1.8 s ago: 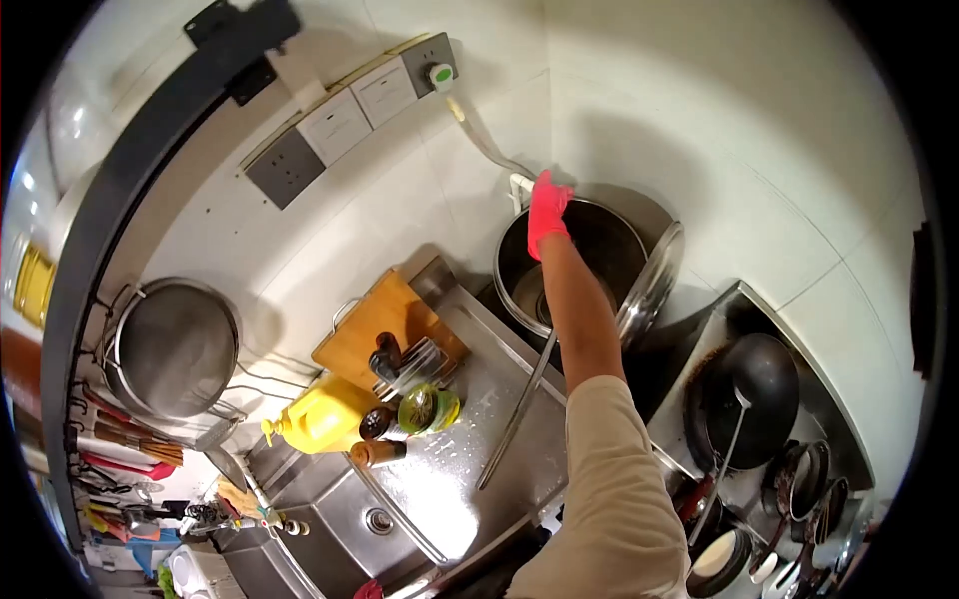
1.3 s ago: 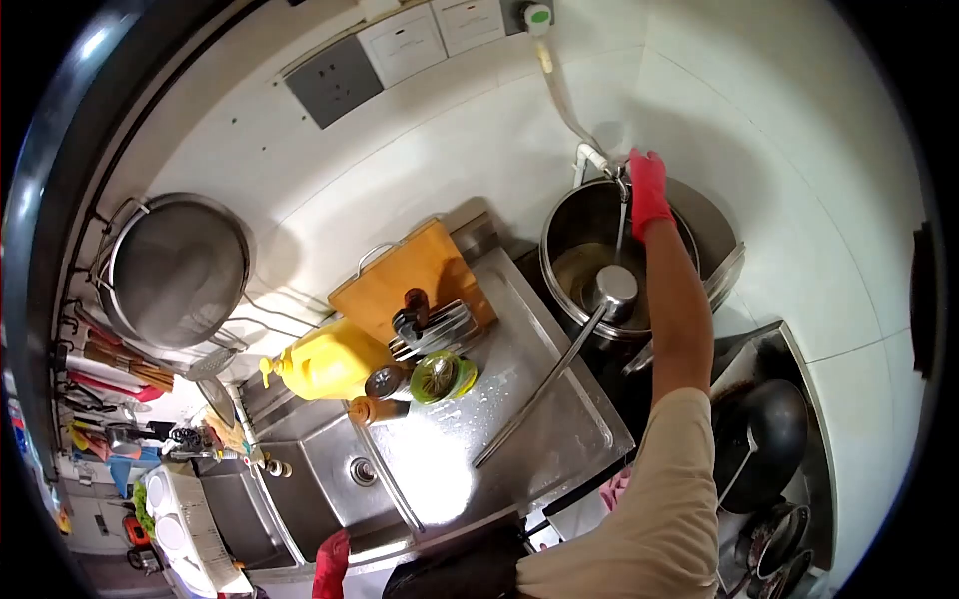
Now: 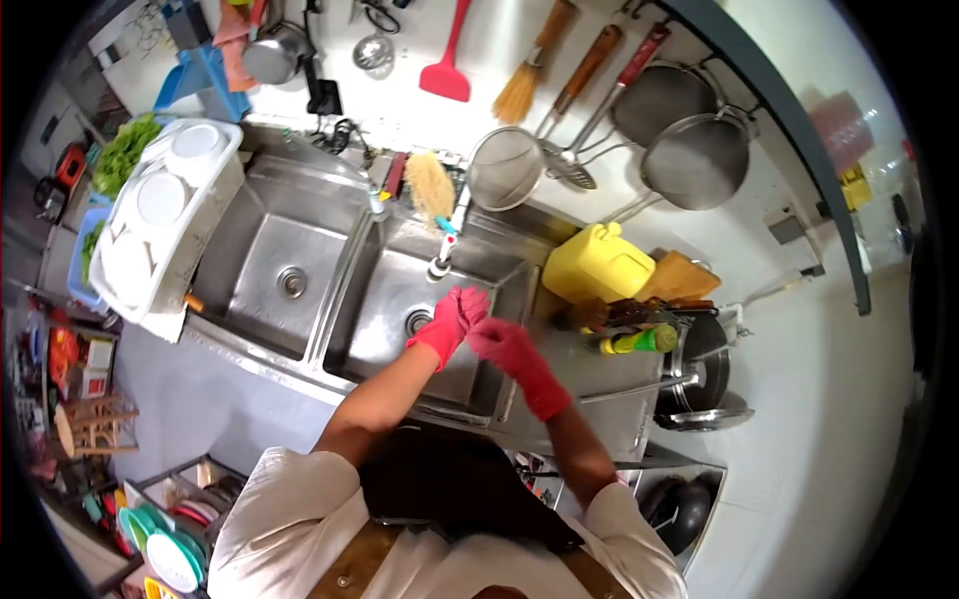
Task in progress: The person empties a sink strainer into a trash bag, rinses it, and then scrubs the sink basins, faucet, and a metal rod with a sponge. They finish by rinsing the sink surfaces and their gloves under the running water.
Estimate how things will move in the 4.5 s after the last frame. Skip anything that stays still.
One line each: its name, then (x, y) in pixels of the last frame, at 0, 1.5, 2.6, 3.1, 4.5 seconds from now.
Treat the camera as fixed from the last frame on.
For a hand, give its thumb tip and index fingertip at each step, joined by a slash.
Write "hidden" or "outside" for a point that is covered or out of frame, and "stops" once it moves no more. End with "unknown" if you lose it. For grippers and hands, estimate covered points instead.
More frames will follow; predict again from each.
pair of red rubber gloves: (482, 332) (502, 321) (441, 343) (425, 320) (434, 334)
left hand: (454, 286)/(474, 286) (403, 338)/(399, 316) (427, 313)/(425, 314) (380, 290)/(376, 290) (420, 284)/(437, 306)
right hand: (471, 339)/(472, 336) (466, 307)/(469, 309) (426, 308)/(419, 308) (468, 324)/(462, 325) (399, 245)/(400, 246)

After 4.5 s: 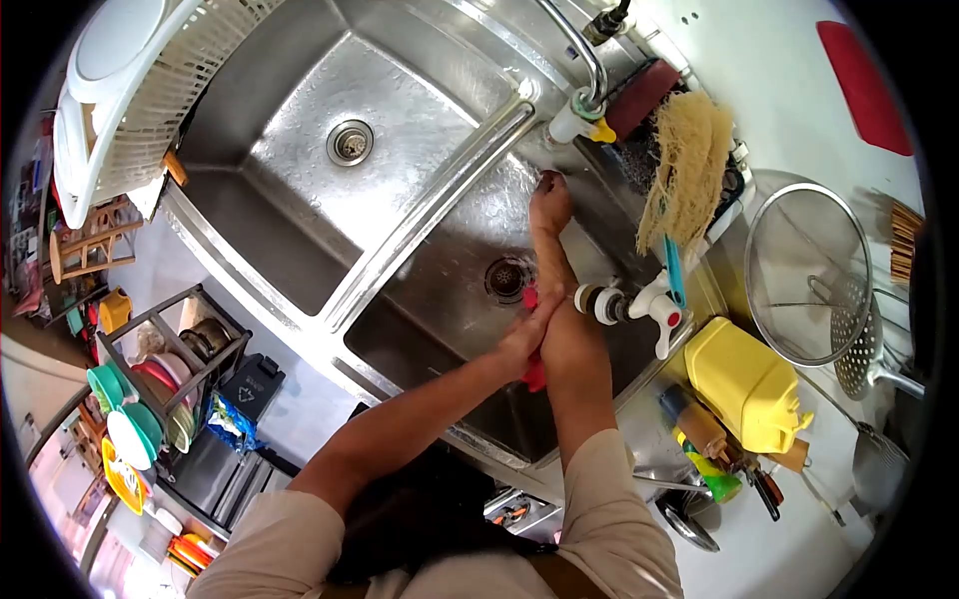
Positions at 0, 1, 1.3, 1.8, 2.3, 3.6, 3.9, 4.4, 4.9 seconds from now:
pair of red rubber gloves: (533, 367) (555, 253) (542, 242) (556, 309) (557, 277) (531, 270) (515, 302) (529, 299) (550, 279)
left hand: (557, 288)/(556, 311) (550, 231)/(550, 231) (558, 229)/(556, 230) (564, 193)/(563, 191) (531, 270)/(553, 261) (513, 270)/(512, 262) (521, 274)/(524, 270) (562, 292)/(561, 288) (544, 274)/(555, 303)
right hand: (543, 173)/(542, 171) (533, 310)/(523, 303) (555, 272)/(546, 275) (582, 321)/(568, 306) (560, 276)/(570, 273) (568, 291)/(575, 280) (557, 291)/(555, 282) (552, 309)/(555, 288) (575, 285)/(575, 266)

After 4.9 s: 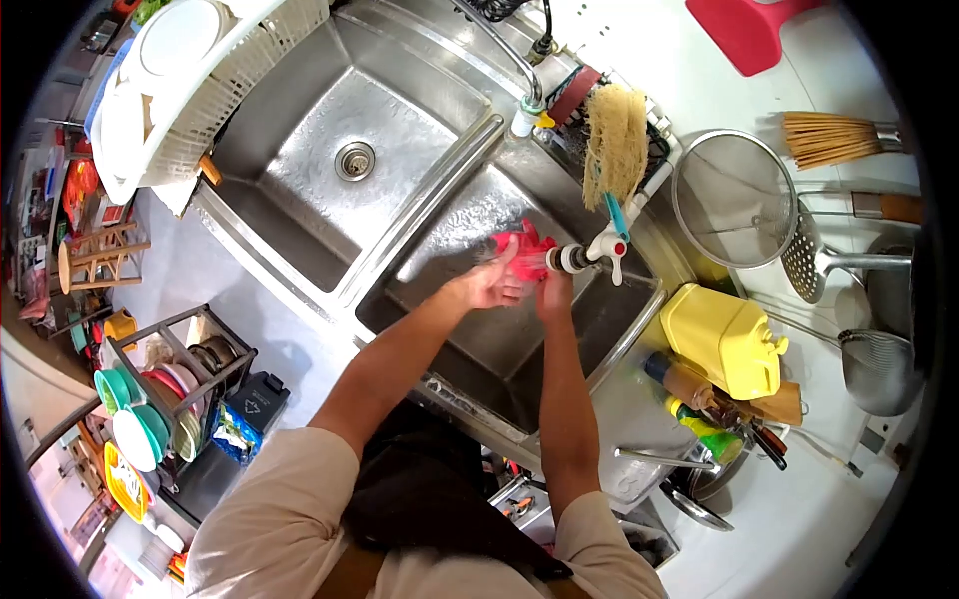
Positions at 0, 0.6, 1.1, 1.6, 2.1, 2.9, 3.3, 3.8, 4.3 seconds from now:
pair of red rubber gloves: (526, 253) (506, 249) (507, 270) (500, 257) (512, 267) (516, 278) (517, 271) (501, 247) (521, 260)
left hand: (520, 248)/(532, 274) (523, 253)/(534, 253) (514, 255)/(540, 269) (526, 257)/(523, 260) (528, 251)/(528, 261) (502, 237)/(521, 237) (473, 224)/(491, 226) (455, 241)/(459, 252) (512, 230)/(517, 238)
right hand: (547, 255)/(546, 241) (535, 294)/(531, 286) (536, 297)/(539, 288) (532, 319)/(529, 303) (534, 311)/(533, 301) (541, 325)/(540, 311) (560, 297)/(561, 291) (538, 239)/(538, 232) (522, 252)/(517, 258)

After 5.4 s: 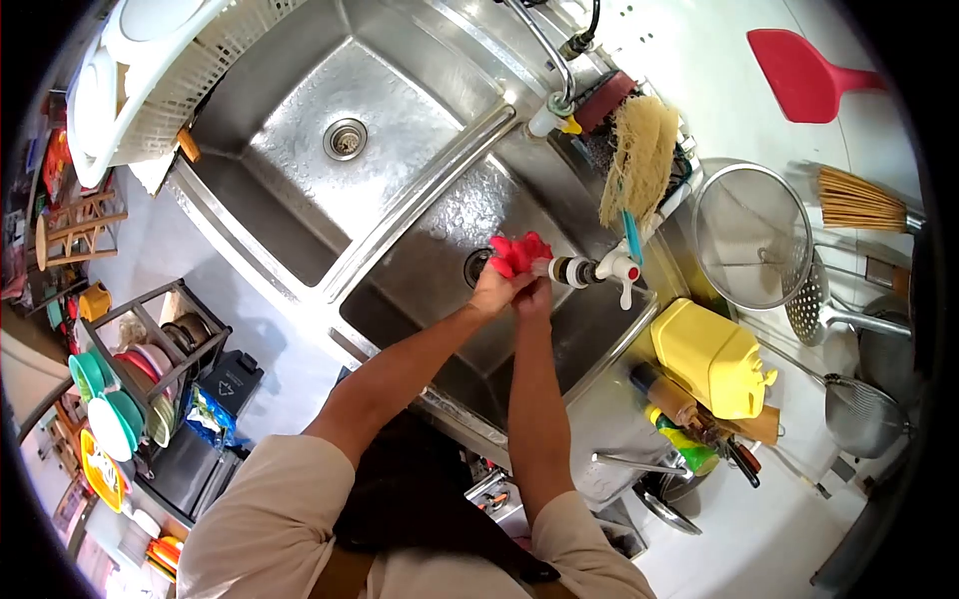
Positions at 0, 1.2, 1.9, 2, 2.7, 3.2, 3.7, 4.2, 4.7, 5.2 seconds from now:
pair of red rubber gloves: (518, 255) (509, 248) (526, 268) (526, 257) (516, 239) (504, 243) (510, 281) (512, 236) (516, 245) (514, 259)
left hand: (528, 277)/(527, 257) (462, 224)/(456, 223) (536, 238)/(534, 232) (541, 245)/(539, 241) (519, 213)/(526, 219) (517, 235)/(530, 231) (506, 250)/(506, 260) (492, 209)/(530, 231) (536, 249)/(544, 247) (521, 227)/(526, 228)
right hand: (547, 255)/(535, 241) (575, 259)/(565, 246) (550, 299)/(548, 290) (532, 283)/(528, 276) (537, 244)/(519, 236) (529, 252)/(520, 244) (532, 246)/(522, 246) (523, 242)/(528, 238) (520, 222)/(533, 206) (538, 267)/(526, 257)

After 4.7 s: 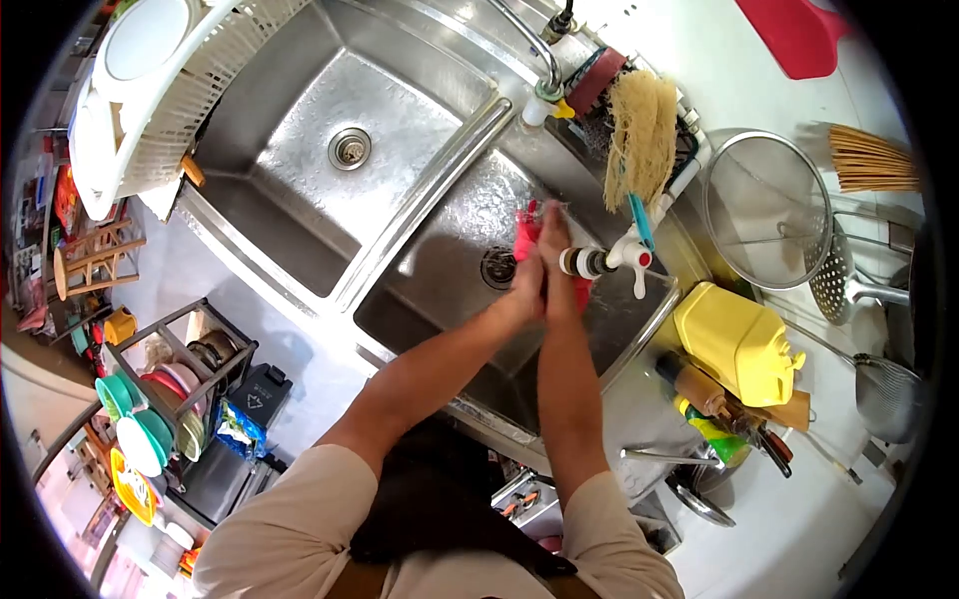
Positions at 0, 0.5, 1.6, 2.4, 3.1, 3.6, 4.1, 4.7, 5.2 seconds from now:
pair of red rubber gloves: (527, 240) (525, 254) (559, 305) (545, 271) (498, 304) (497, 386) (496, 407) (496, 425) (541, 421)
left hand: (547, 242)/(556, 240) (529, 221)/(535, 221) (557, 231)/(559, 229) (577, 268)/(562, 202) (556, 336)/(559, 261) (501, 519)/(506, 485) unknown
right hand: (530, 216)/(542, 198) (550, 260)/(537, 251) (575, 345)/(579, 340) (576, 222)/(566, 243) (633, 307)/(640, 280) (605, 395)/(605, 352) unknown

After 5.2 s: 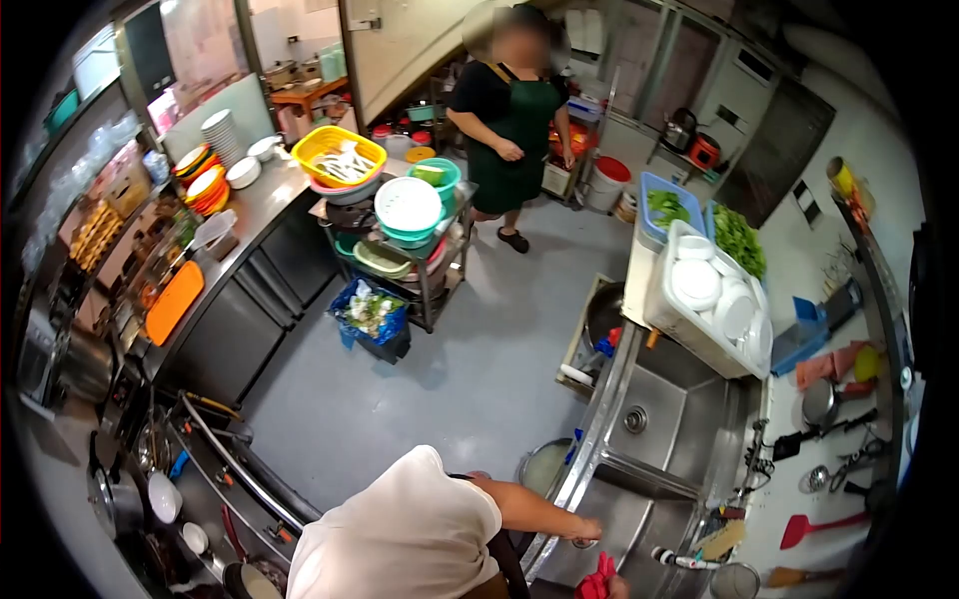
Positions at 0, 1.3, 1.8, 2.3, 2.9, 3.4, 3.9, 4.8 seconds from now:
pair of red rubber gloves: (599, 578) hidden (677, 545) (714, 567) (695, 567) (702, 571) (710, 575) outside

